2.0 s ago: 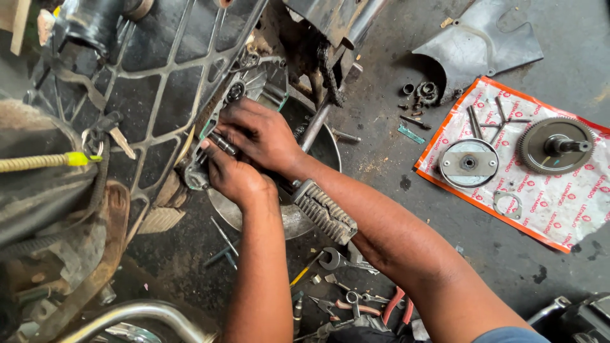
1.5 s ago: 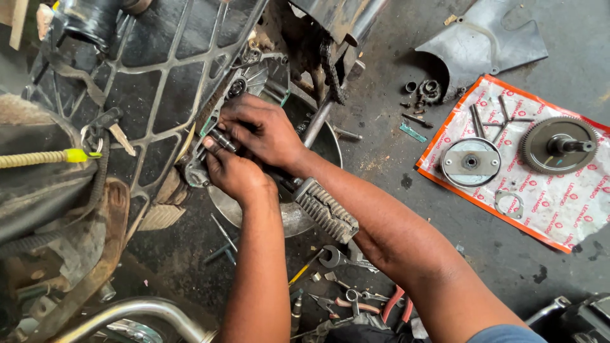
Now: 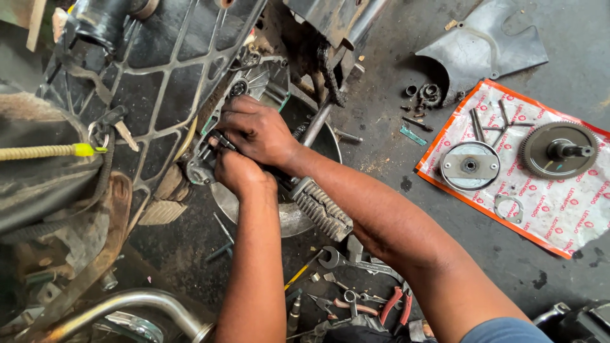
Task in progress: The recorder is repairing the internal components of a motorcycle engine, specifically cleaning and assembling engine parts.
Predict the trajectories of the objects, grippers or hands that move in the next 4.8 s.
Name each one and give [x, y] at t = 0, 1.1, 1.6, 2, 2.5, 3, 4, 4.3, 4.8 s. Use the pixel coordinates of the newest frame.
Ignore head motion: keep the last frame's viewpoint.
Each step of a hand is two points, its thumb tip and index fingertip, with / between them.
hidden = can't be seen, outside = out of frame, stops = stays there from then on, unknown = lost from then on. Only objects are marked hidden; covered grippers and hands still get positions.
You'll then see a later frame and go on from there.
left hand: [208, 137]/[231, 130] [207, 145]/[223, 128] [195, 155]/[223, 132] [199, 153]/[220, 135] [199, 145]/[222, 134] [201, 147]/[218, 132] stops

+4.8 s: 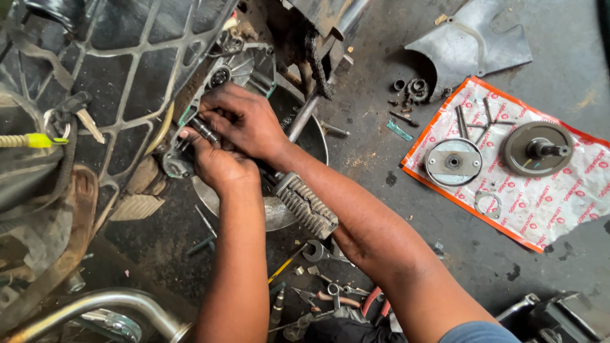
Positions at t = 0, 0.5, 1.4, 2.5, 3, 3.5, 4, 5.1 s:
left hand: [181, 134]/[205, 114] [182, 133]/[207, 116] [173, 137]/[192, 110] [190, 127]/[198, 116] [223, 128]/[238, 107] [228, 132]/[241, 111] [227, 139]/[241, 116] [222, 134]/[234, 112]
right hand: [209, 120]/[204, 103] [209, 118]/[205, 105] [205, 119]/[200, 104] [213, 113]/[212, 98] [258, 114]/[257, 100] [263, 118]/[260, 101] [258, 124]/[255, 107] [246, 122]/[251, 109]

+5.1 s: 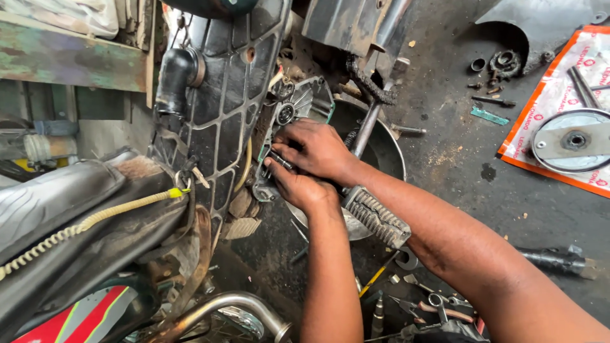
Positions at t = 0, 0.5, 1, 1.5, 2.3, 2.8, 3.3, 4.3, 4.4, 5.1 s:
left hand: [266, 162]/[277, 143] [265, 162]/[274, 144] [259, 162]/[272, 145] [256, 161]/[270, 145] [255, 163]/[269, 148] [253, 164]/[263, 151] [253, 165]/[266, 151] [257, 166]/[271, 153] [257, 167]/[271, 153] [261, 163]/[276, 150]
right hand: [279, 151]/[283, 139] [276, 151]/[280, 139] [274, 152]/[277, 140] [271, 151]/[275, 139] [270, 151]/[270, 140] [267, 154]/[265, 143] stops

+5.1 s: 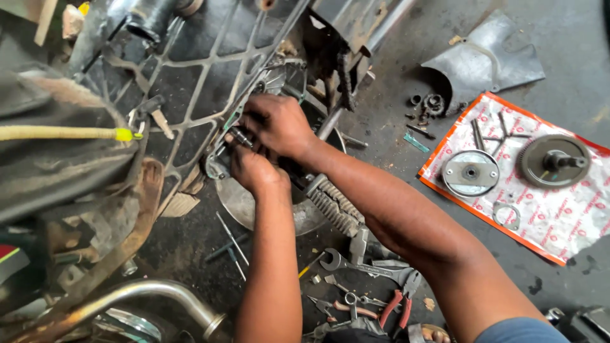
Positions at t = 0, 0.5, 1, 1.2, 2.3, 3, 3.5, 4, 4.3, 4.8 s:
round metal ring washer: hidden hidden hidden hidden [274, 179] [269, 181] [252, 156] [246, 141] hidden hidden
left hand: [226, 136]/[243, 127] [227, 133]/[247, 125] [227, 134]/[245, 125] [235, 133]/[243, 123] [264, 201]/[273, 183] [260, 191]/[275, 182] [243, 170]/[261, 161] [227, 155]/[247, 143] [224, 143]/[244, 135] [222, 135]/[236, 126]
right hand: [243, 123]/[245, 112] [242, 112]/[244, 104] [238, 116]/[242, 104] [239, 120]/[244, 106] [299, 173]/[287, 170] [289, 195]/[268, 167] [259, 170]/[260, 143] [239, 135]/[254, 121] [245, 121]/[251, 116] [245, 124]/[246, 108]

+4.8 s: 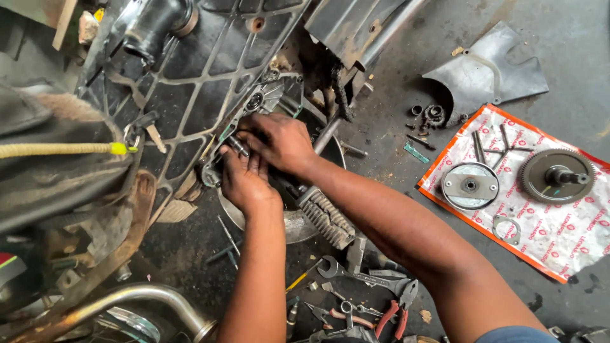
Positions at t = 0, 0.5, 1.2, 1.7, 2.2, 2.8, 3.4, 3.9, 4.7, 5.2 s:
left hand: [223, 148]/[237, 139] [221, 144]/[235, 136] [220, 145]/[234, 133] [219, 150]/[235, 136] [223, 150]/[241, 134] [217, 142]/[235, 129] [221, 143]/[240, 129] [241, 161]/[221, 151] [224, 135]/[239, 124] [228, 130]/[243, 122]
right hand: [245, 139]/[245, 124] [247, 139]/[246, 122] [246, 140]/[250, 125] [249, 141]/[245, 124] [245, 142]/[247, 123] [247, 140]/[243, 122] [250, 138]/[243, 122] [248, 138]/[246, 122] [251, 129]/[248, 116] [254, 119]/[254, 112]

